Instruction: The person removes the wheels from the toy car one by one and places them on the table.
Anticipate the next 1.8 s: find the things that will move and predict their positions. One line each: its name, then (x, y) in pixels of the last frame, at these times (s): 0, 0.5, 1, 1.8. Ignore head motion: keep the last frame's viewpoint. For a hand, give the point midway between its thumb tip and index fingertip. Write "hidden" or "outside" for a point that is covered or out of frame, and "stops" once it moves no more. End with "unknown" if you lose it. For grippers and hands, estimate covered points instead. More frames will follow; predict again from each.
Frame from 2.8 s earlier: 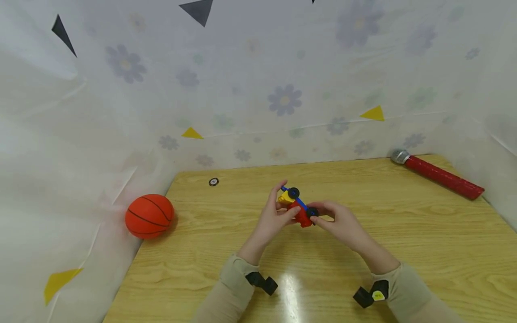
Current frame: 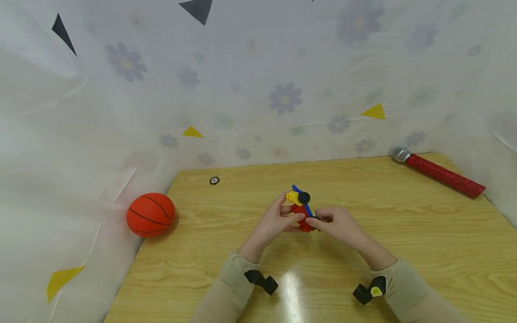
black toy wheel: (317, 218) (318, 212) (320, 207) (323, 200)
left hand: (302, 201) (302, 202) (295, 199) (291, 199)
right hand: (316, 226) (319, 222) (323, 210) (328, 199)

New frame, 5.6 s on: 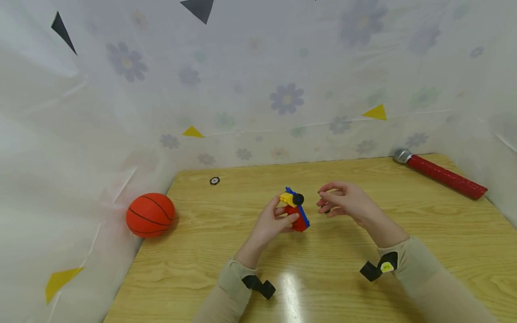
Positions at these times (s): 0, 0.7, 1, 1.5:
red, yellow and blue toy car: (296, 210) (303, 214) stops
black toy wheel: (298, 199) (307, 202) stops
left hand: (296, 203) (305, 206) stops
right hand: (321, 193) (315, 200) (315, 202) (314, 206)

